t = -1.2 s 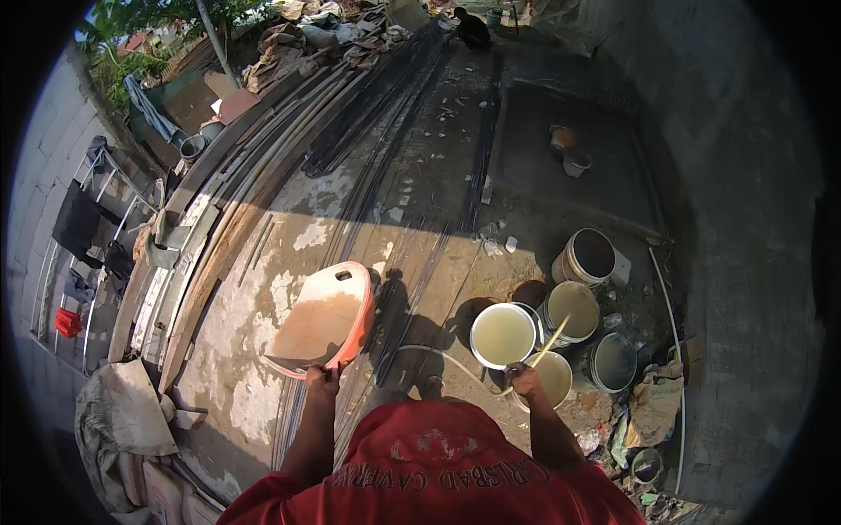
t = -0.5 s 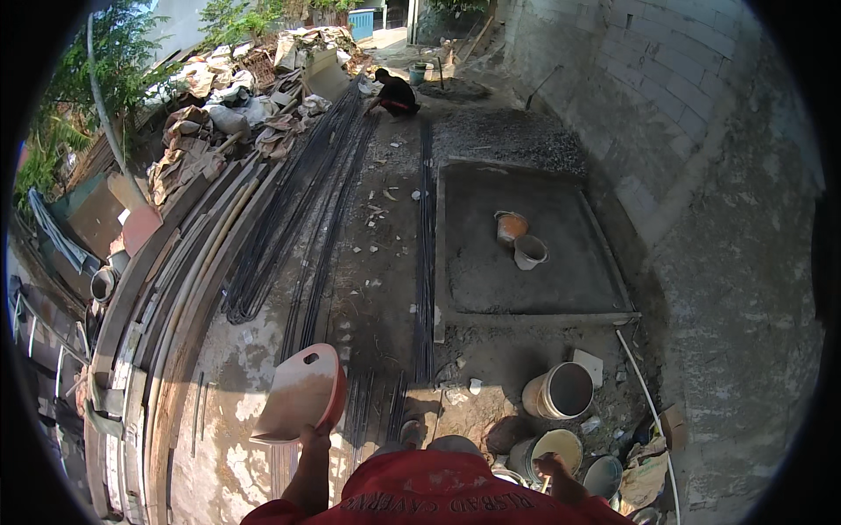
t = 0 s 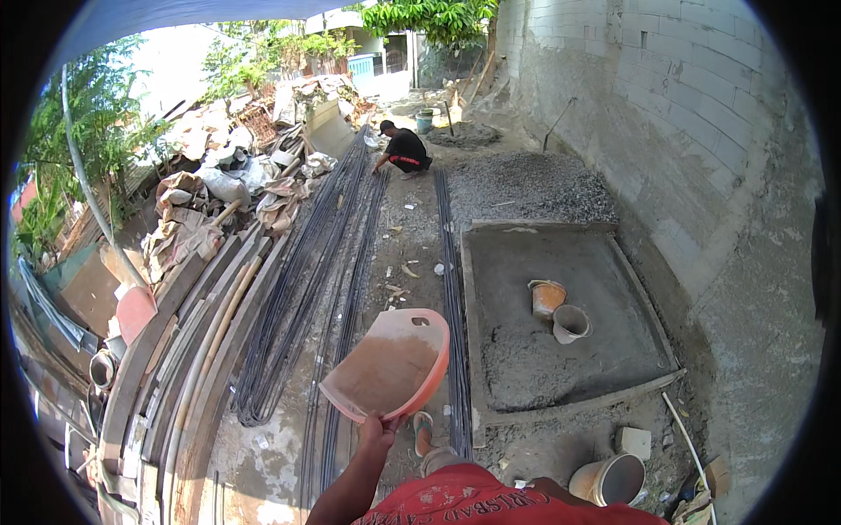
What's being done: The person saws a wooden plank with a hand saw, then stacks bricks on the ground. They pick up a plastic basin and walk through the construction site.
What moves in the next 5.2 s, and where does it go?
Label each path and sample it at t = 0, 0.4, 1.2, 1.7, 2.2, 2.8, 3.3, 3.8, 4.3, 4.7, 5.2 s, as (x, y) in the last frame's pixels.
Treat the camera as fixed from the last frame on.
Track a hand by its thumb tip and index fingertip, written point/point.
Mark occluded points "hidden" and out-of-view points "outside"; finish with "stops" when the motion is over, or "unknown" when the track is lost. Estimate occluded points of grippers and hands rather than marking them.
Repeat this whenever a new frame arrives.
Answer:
pink plastic basin with one side cut away: (389, 366) (352, 299) (393, 192) (374, 168) (425, 139) (471, 132) (475, 123) (461, 106) (429, 101) (417, 98) (416, 92)
left hand: (380, 413)/(386, 410) (339, 339)/(343, 341) (372, 206)/(373, 210) (361, 175)/(361, 179) (406, 143)/(407, 146) (450, 129)/(449, 134) (448, 129)/(447, 133) (450, 93)/(450, 95) (408, 119)/(406, 120) (399, 116)/(398, 118) (408, 85)/(408, 87)
right hand: (519, 490)/(526, 491) (462, 319)/(466, 321) (453, 280)/(459, 286) (439, 181)/(441, 184) (446, 150)/(448, 158) (479, 134)/(480, 138) (479, 124)/(480, 127) (464, 108)/(464, 110) (435, 101)/(434, 104) (423, 98)/(423, 101) (420, 93)/(420, 95)

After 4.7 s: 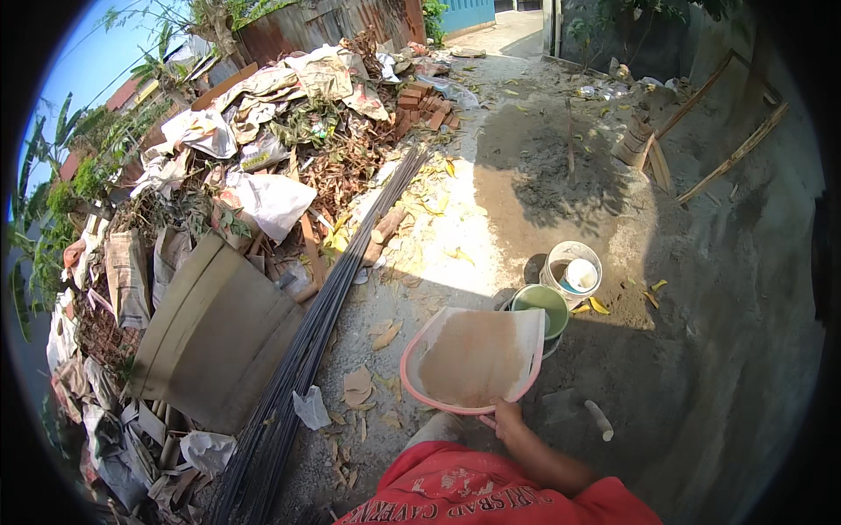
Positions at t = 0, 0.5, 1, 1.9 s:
pink plastic basin with one side cut away: (473, 358) (516, 226) (514, 146) (498, 92)
left hand: (324, 494)/(321, 492) (484, 178)/(484, 179) (368, 231)/(367, 237) (489, 69)/(490, 72)
right hand: (495, 398)/(493, 396) (523, 262)/(524, 267) (521, 163)/(519, 169) (508, 93)/(510, 100)

